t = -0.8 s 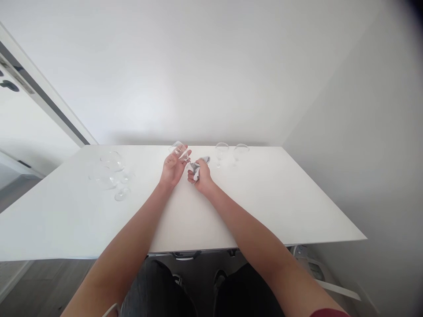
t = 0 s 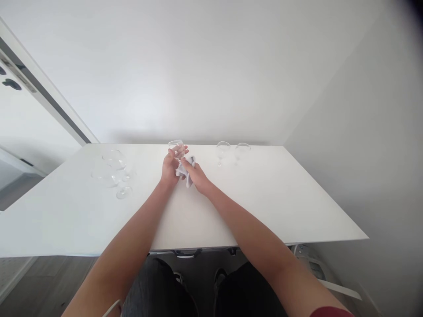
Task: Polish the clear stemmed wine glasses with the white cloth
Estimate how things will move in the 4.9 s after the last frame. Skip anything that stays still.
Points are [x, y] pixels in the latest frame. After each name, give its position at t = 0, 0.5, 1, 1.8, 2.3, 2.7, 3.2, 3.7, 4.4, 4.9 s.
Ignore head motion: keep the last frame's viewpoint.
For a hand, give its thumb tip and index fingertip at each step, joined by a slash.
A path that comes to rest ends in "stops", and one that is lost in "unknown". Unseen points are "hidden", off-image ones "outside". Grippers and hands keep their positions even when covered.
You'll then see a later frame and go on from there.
white cloth: [186, 171] [187, 170] [183, 172] [225, 190] [240, 191] [244, 198] [237, 201] [231, 206] [205, 170] [168, 187]
clear stemmed wine glass: [177, 153] [181, 154] [181, 154] [230, 168] [242, 171] [241, 167] stops
clear stemmed wine glass: [111, 183] [111, 183] [111, 183] [111, 183] [111, 183] [111, 183] [110, 188] [138, 182] [155, 181] [159, 186]
left hand: [170, 148]/[183, 147] [176, 150]/[186, 148] [182, 151]/[181, 145] [177, 149]/[191, 152] [198, 163]/[185, 174] [180, 186]/[173, 201] [89, 187]/[106, 183] [129, 186]/[135, 178] [156, 184]/[154, 172] [162, 188]/[162, 177]
right hand: [183, 157]/[183, 167] [181, 162]/[184, 168] [184, 177]/[182, 171] [223, 196]/[223, 182] [239, 195]/[236, 182] [243, 199]/[239, 191] [240, 203]/[235, 192] [237, 191]/[236, 195] [202, 171]/[203, 173] [169, 202]/[172, 172]

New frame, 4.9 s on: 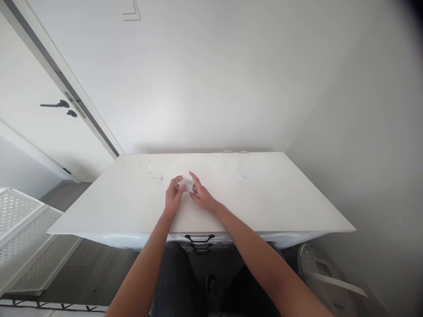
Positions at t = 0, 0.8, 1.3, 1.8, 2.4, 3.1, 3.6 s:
white cloth: [187, 185] [188, 184] [189, 185] [191, 182] [191, 184] [203, 174] [201, 178]
clear stemmed wine glass: [180, 184] [183, 182] [184, 183] [185, 179] [186, 183] [197, 173] [197, 182]
left hand: [183, 185]/[183, 178] [184, 187]/[183, 177] [187, 186]/[186, 179] [187, 186]/[186, 177] [189, 188]/[185, 180] [186, 187]/[185, 177] [193, 193]/[194, 193]
right hand: [189, 195]/[189, 174] [194, 192]/[191, 169] [194, 191]/[189, 173] [196, 190]/[190, 174] [197, 190]/[193, 173] [206, 177]/[209, 168] [206, 176]/[207, 171]

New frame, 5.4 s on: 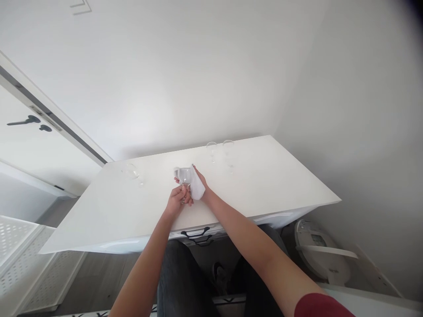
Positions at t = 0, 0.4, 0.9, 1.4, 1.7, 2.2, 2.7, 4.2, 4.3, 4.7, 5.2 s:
white cloth: [192, 181] [190, 177] [188, 176] [188, 180] [185, 187] [183, 194] [187, 186] [191, 185] [191, 183] [191, 190] [177, 190]
clear stemmed wine glass: [185, 179] [187, 176] [185, 176] [188, 168] [176, 175] [179, 171] [176, 171] [179, 182] [180, 180] [173, 183] [203, 164]
left hand: [185, 186]/[188, 193] [192, 189]/[190, 195] [193, 180]/[193, 190] [182, 178]/[173, 179] [180, 173]/[181, 172] [186, 172]/[178, 168] [181, 171]/[181, 172] [192, 187]/[188, 177] [192, 184]/[187, 176] [185, 194]/[185, 182] [213, 168]/[204, 160]
right hand: [194, 164]/[180, 174] [191, 167]/[187, 170] [190, 165]/[180, 174] [187, 170]/[185, 178] [184, 174]/[181, 188] [178, 182]/[180, 184] [179, 183]/[179, 189] [184, 174]/[186, 181] [186, 173]/[187, 179] [184, 175]/[183, 185] [174, 191]/[178, 189]

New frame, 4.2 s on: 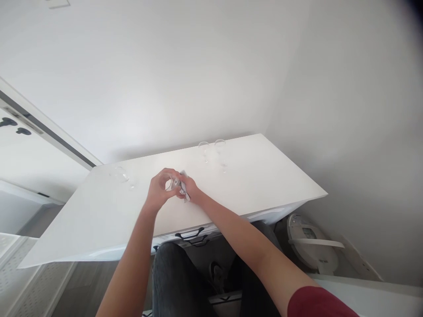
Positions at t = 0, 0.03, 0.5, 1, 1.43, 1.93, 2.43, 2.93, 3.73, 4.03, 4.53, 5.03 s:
white cloth: [184, 186] [184, 184] [184, 192] [169, 192] [168, 193] [169, 190] [170, 186] [182, 165] [168, 185] [165, 189] [176, 179] [171, 184]
clear stemmed wine glass: [171, 184] [171, 182] [163, 185] [195, 165] [205, 162] stops
clear stemmed wine glass: [123, 176] [123, 176] [123, 176] [123, 176] [123, 176] [123, 176] [120, 179] [153, 184] [163, 185] [160, 191] [170, 181] [168, 187]
left hand: [184, 188]/[179, 179] [183, 186]/[178, 178] [176, 196]/[175, 184] [205, 168]/[196, 160] [213, 167]/[204, 161] [172, 171]/[166, 165] [109, 182]/[122, 182] [155, 183]/[149, 178] [167, 190]/[162, 180] [157, 186]/[160, 191] [163, 189]/[160, 185] [164, 195]/[160, 205]
right hand: [176, 176]/[178, 182] [178, 174]/[179, 181] [176, 176]/[175, 186] [166, 194]/[170, 191] [163, 196]/[171, 196] unknown

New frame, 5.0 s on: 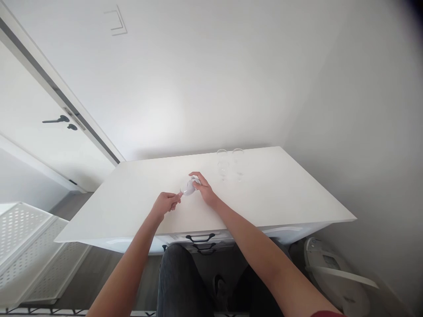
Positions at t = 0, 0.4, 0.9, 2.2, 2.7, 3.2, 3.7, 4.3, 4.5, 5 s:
white cloth: [190, 185] [190, 185] [187, 180] [194, 181] [188, 204] [189, 203] [191, 183] [188, 192] [195, 195] [191, 189]
clear stemmed wine glass: [186, 188] [187, 188] [182, 184] [191, 184] [183, 203] [184, 205] [179, 196] [191, 200] [195, 201] [190, 185]
left hand: [182, 195]/[177, 204] [183, 195]/[177, 204] [176, 194]/[177, 202] [188, 194]/[186, 204] [178, 206]/[164, 216] [180, 209]/[169, 216] [172, 199]/[168, 206] [184, 204]/[178, 212] [186, 202]/[181, 210] [190, 191]/[188, 202]
right hand: [193, 182]/[189, 178] [194, 181]/[190, 174] [196, 181]/[194, 176] [202, 174]/[188, 170] [186, 203]/[178, 198] [186, 205]/[182, 201] [193, 177]/[187, 178] [186, 188]/[187, 197] [192, 180]/[183, 191] [190, 184]/[181, 187]

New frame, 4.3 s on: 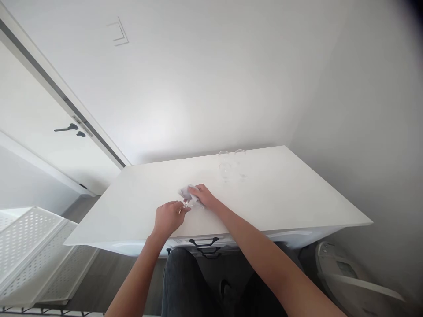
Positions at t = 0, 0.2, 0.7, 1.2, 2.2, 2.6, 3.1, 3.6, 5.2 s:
white cloth: [190, 195] [196, 199] [193, 192] [193, 196] [188, 209] [195, 195] [203, 190] [190, 190] [254, 197]
clear stemmed wine glass: [193, 203] [197, 204] [192, 188] [192, 186] [179, 190] [180, 194] [186, 189] [171, 189] [250, 186]
left hand: [186, 207]/[181, 216] [188, 205]/[183, 213] [192, 194]/[190, 206] [193, 197]/[193, 206] [189, 189]/[186, 191] [187, 191]/[178, 185] [194, 187]/[188, 182] [179, 184]/[172, 182] [192, 203]/[190, 196]
right hand: [187, 191]/[189, 200] [194, 183]/[185, 195] [191, 187]/[183, 190] [190, 185]/[182, 193] [181, 210]/[181, 214] [196, 179]/[188, 186] [201, 178]/[200, 190] [188, 196]/[186, 191] [251, 201]/[250, 198]

